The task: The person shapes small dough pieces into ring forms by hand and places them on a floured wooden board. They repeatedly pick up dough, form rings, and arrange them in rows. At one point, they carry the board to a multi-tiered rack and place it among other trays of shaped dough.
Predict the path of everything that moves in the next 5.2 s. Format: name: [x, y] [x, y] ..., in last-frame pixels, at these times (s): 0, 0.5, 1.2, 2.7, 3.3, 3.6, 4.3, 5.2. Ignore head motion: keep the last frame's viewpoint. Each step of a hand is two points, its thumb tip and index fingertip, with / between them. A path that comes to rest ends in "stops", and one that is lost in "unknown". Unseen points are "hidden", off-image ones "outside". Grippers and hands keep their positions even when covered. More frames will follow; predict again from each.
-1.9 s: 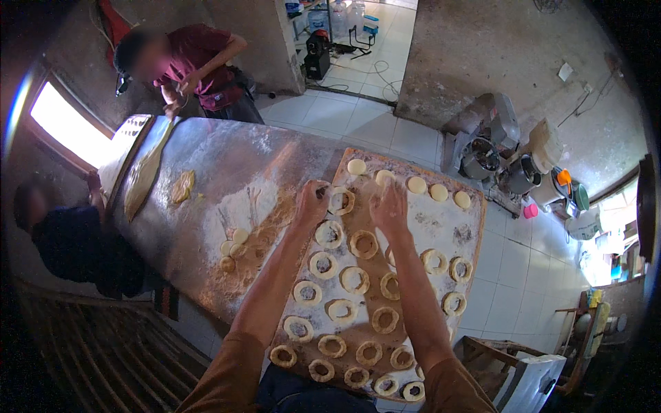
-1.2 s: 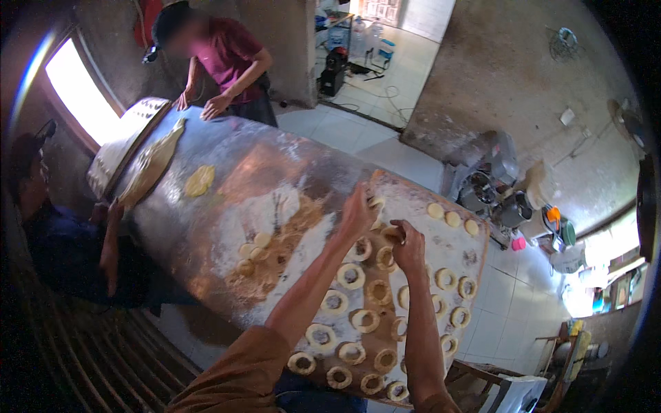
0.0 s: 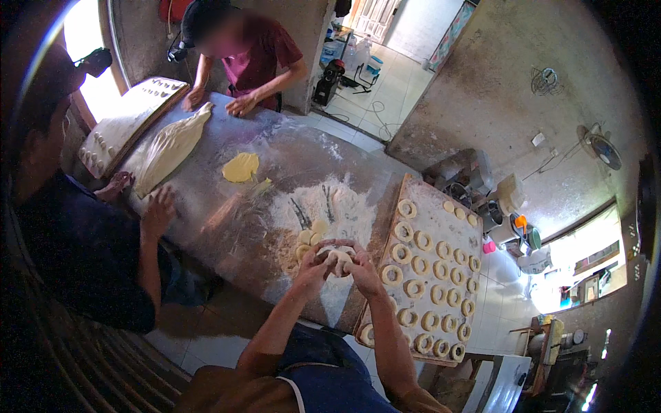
small dough piece shaped into a ring: [338, 259] [345, 261] [382, 261] [427, 217] stops
small dough piece shaped into a ring: [448, 206] [448, 206] [448, 206] [448, 206] [376, 238] [318, 258] [331, 263] [349, 269]
small dough piece shaped into a ring: [460, 213] [460, 213] [460, 213] [457, 216] [425, 241] [350, 252] stops
left hand: [333, 259]/[333, 245] [337, 251]/[339, 254] [363, 237]/[377, 245] [424, 211]/[424, 200] [374, 243]/[370, 232] [315, 262]/[309, 250] [327, 263]/[327, 258] [343, 260]/[347, 261]
right hand: [343, 258]/[340, 246] [356, 245]/[343, 263] [395, 252]/[380, 257] [451, 219]/[454, 210] [425, 244]/[425, 236] [354, 245]/[357, 232] [331, 267]/[342, 247] [355, 258]/[342, 271]

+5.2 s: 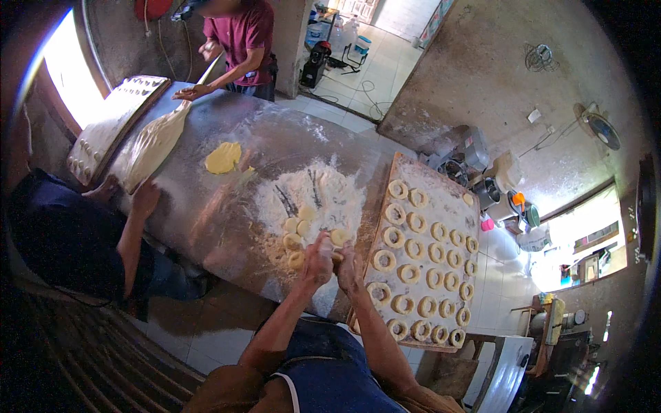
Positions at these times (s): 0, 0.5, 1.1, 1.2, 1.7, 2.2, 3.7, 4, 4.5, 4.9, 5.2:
small dough piece shaped into a ring: [336, 256] [373, 260] [423, 245] [429, 239] [443, 205] stops
small dough piece shaped into a ring: [468, 199] [468, 199] [468, 199] [468, 199] [468, 199] [462, 198] [329, 245] [326, 252] [343, 255] [364, 258] [389, 254]
left hand: [328, 247]/[333, 247] [358, 242]/[365, 245] [413, 229]/[413, 238] [408, 222]/[410, 228] [428, 193]/[420, 191] [433, 201]/[430, 191] [326, 246]/[326, 240] [316, 248]/[317, 237] [324, 236]/[331, 245] [353, 242]/[355, 248] [376, 235]/[383, 243]
right hand: [342, 243]/[330, 258] [386, 250]/[374, 259] [420, 240]/[419, 250] [432, 232]/[425, 240] [440, 210]/[448, 203] [462, 198]/[464, 193] [334, 253]/[336, 232] [345, 234]/[334, 234] [354, 238]/[337, 250] [369, 248]/[358, 252] [396, 246]/[385, 257]

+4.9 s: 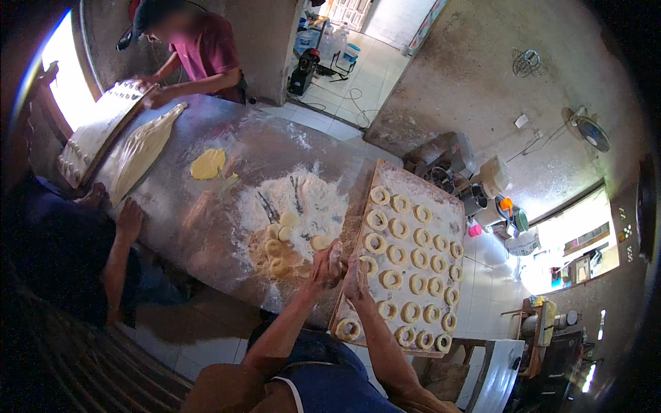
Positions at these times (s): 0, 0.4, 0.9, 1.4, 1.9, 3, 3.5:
small dough piece shaped into a ring: [320, 243] [320, 243] [320, 243] [320, 243] [320, 243] [309, 260] [312, 272]
small dough piece shaped into a ring: [342, 263] [367, 259] [420, 245] [443, 215] [437, 220] stops
left hand: [331, 248]/[333, 254] [355, 241]/[361, 248] [414, 229]/[410, 238] [433, 205]/[428, 206] [422, 216]/[421, 204] [307, 265]/[304, 258] [304, 277]/[304, 259]
right hand: [348, 254]/[337, 258] [374, 251]/[364, 262] [422, 238]/[410, 251] [443, 218]/[447, 215] [438, 237]/[439, 226] [313, 266]/[315, 255] [320, 260]/[314, 253]

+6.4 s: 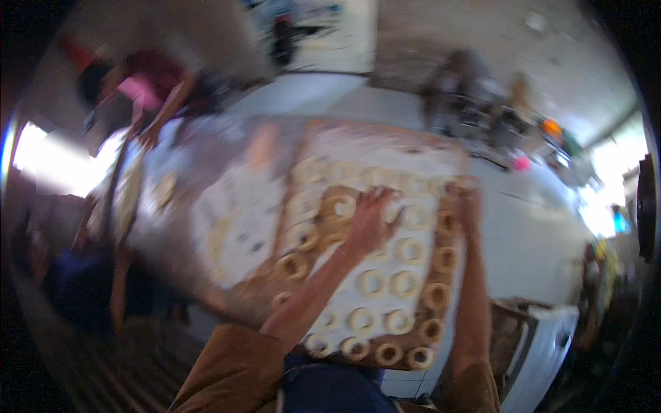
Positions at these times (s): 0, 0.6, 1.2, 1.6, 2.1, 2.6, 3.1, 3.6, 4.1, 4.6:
small dough piece shaped into a ring: hidden [224, 269] [219, 288] [221, 285] [250, 278] [300, 263] [359, 217] [407, 197] [435, 183] [446, 158]
left hand: [395, 211]/[392, 196] [230, 274]/[220, 261] [214, 289]/[216, 282] [205, 291]/[207, 276] [230, 263]/[242, 267] [274, 246]/[293, 243] [350, 198]/[359, 202] [397, 172]/[401, 184] [424, 157]/[428, 167] [432, 149]/[423, 140]
right hand: [459, 187]/[459, 183] [279, 279]/[280, 263] [219, 294]/[223, 266] [233, 267]/[233, 279] [252, 264]/[249, 274] [310, 246]/[297, 253] [374, 206]/[364, 228] [422, 188]/[405, 207] [446, 175]/[433, 181] [450, 176]/[462, 165]

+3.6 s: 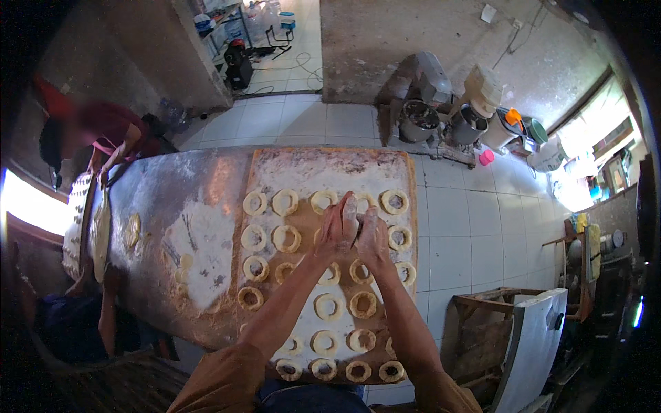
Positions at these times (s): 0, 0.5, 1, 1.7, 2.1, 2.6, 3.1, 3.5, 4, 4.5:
small dough piece shaped into a ring: [353, 219] [383, 200] [394, 171] stops
small dough piece shaped into a ring: [186, 261] hidden hidden hidden [184, 262] [178, 302] [187, 310] [203, 307] [234, 301] [283, 272]
left hand: [339, 196]/[346, 206] [369, 175]/[375, 185] [381, 164]/[372, 156] [184, 254]/[175, 250] [182, 268]/[179, 264] [176, 308]/[176, 301] [182, 316]/[176, 301] [190, 291]/[196, 299] [219, 281]/[231, 287] [267, 251]/[276, 252]
right hand: [366, 208]/[354, 228] [392, 191]/[381, 198] [402, 189]/[414, 176] [420, 275]/[418, 268] [235, 292]/[236, 281] [178, 308]/[179, 286] [192, 296]/[196, 300] [206, 293]/[213, 304] [234, 291]/[243, 298] [287, 256]/[287, 278]

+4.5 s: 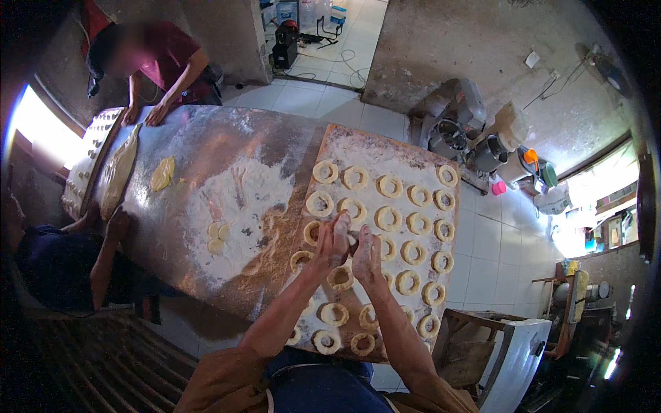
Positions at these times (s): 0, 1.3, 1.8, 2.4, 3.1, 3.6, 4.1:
small dough piece shaped into a ring: [351, 239] [422, 166] stops
small dough piece shaped into a ring: [215, 230] hidden hidden [214, 231] [198, 272] [227, 264] [263, 267]
left hand: [337, 216]/[342, 221] [412, 160]/[403, 153] [353, 191]/[344, 176] [219, 230]/[212, 221] [205, 268]/[201, 254] [212, 252]/[219, 242] [255, 244]/[266, 253]
right hand: [361, 223]/[351, 246] [429, 191]/[445, 175] [448, 243]/[450, 233] [318, 281]/[318, 272] [210, 277]/[213, 249] [249, 240]/[245, 258] [271, 250]/[270, 266]

